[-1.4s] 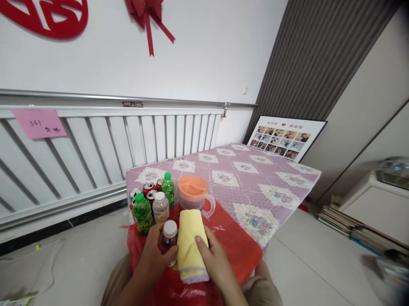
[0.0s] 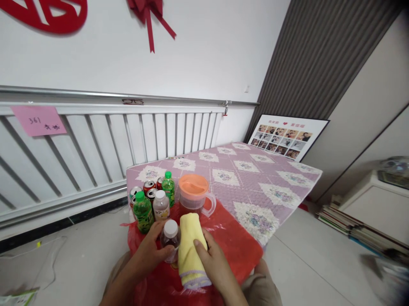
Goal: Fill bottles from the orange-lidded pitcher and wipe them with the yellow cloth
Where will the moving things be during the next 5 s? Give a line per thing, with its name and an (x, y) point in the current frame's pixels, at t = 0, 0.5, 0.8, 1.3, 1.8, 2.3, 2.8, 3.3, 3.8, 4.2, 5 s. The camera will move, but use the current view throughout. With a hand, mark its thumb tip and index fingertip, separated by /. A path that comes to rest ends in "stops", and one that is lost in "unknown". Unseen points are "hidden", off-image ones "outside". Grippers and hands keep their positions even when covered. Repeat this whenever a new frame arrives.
yellow cloth: (191, 250) (191, 257) (192, 257) (187, 245) (188, 256) (182, 241) (181, 264) (201, 249) (182, 226) (184, 238) (190, 241)
left hand: (170, 247)/(172, 222) (167, 247)/(172, 221) (174, 244)/(171, 222) (165, 253)/(174, 223) (160, 254)/(171, 224) (161, 254)/(173, 223) (164, 252)/(171, 223) (163, 252)/(169, 221) (176, 248)/(162, 225) (171, 246)/(163, 221) (167, 250)/(167, 221)
right hand: (195, 239)/(194, 227) (194, 244)/(191, 237) (194, 246)/(193, 233) (193, 232)/(191, 218) (193, 245)/(190, 232) (189, 239)/(185, 218) (187, 280)/(178, 244) (208, 250)/(214, 221) (186, 234)/(189, 209) (187, 242)/(187, 215) (197, 243)/(193, 217)

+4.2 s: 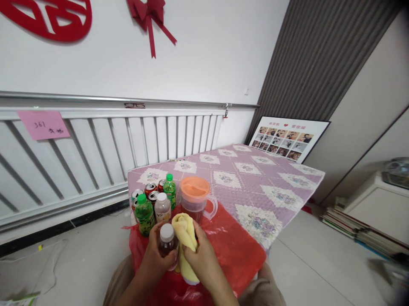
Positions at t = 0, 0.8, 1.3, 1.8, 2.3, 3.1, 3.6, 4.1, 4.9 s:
yellow cloth: (185, 241) (191, 244) (186, 256) (186, 267) (186, 265) (185, 261) (185, 250) (187, 230) (183, 242)
left hand: (172, 250)/(164, 224) (168, 253)/(168, 224) (167, 253)/(168, 227) (164, 252)/(166, 225) (164, 253)/(166, 225) (167, 249)/(165, 221) (173, 250)/(167, 226) (170, 250)/(167, 223) (167, 253)/(168, 225)
right hand: (188, 245)/(188, 217) (198, 246)/(194, 219) (192, 251)/(191, 225) (192, 256)/(191, 232) (192, 254)/(191, 230) (192, 253)/(190, 228) (192, 250)/(188, 227) (194, 241)/(195, 213) (190, 242)/(186, 220)

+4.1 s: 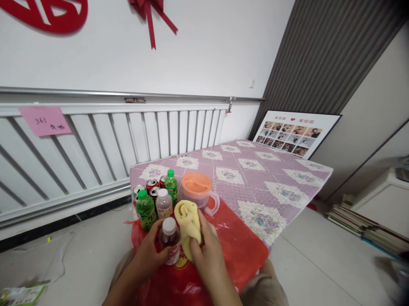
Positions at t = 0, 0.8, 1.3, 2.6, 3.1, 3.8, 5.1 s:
yellow cloth: (189, 226) (185, 238) (186, 269) (184, 244) stops
right hand: (196, 237)/(197, 210) (192, 238)/(188, 216) (192, 269)/(187, 242) (193, 256)/(188, 228) (194, 254)/(189, 227) (197, 264)/(190, 229) (199, 265)/(190, 232)

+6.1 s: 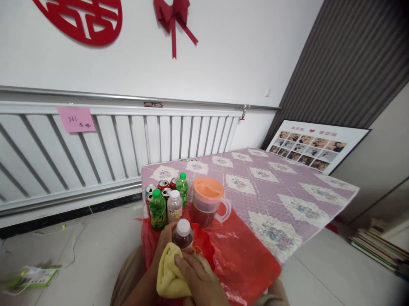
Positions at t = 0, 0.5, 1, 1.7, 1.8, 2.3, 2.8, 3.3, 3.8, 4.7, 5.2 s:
yellow cloth: (171, 271) (178, 219) (192, 259) (200, 258) (201, 264) (200, 245) (206, 252) (208, 251) (209, 251) stops
white-capped bottle of dark drink: (183, 238) (180, 244) (179, 244) (178, 244) (179, 245) (179, 243) (184, 244) (189, 241) (187, 242) (189, 245) (189, 245)
right hand: (195, 296)/(172, 255) (195, 230)/(183, 209) (206, 264)/(196, 241) (200, 239)/(199, 234) (200, 244)/(201, 234) (201, 229)/(197, 221) (207, 235)/(201, 227) (207, 235)/(201, 229) (209, 234)/(204, 228) (209, 237)/(202, 231) (209, 239)/(204, 230)

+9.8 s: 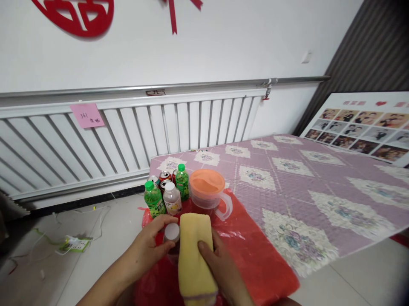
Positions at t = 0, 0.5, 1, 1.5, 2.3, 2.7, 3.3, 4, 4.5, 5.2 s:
yellow cloth: (196, 258) (200, 256) (198, 255) (199, 256) (196, 257) (201, 252) (199, 255) (199, 249) (199, 255) (214, 270)
left hand: (171, 241)/(177, 221) (169, 241)/(178, 220) (170, 240)/(173, 225) (169, 242)/(178, 220) (169, 242)/(174, 222) (170, 239)/(178, 220) (168, 240)/(178, 221) (170, 243)/(181, 224) (172, 243)/(185, 225) (176, 244)/(179, 218)
right hand: (198, 239)/(195, 225) (200, 240)/(198, 229) (198, 238)/(196, 227) (200, 236)/(196, 226) (199, 238)/(196, 225) (201, 236)/(200, 226) (198, 238)/(195, 230) (199, 230)/(196, 224) (200, 234)/(195, 227) (212, 258)/(202, 240)

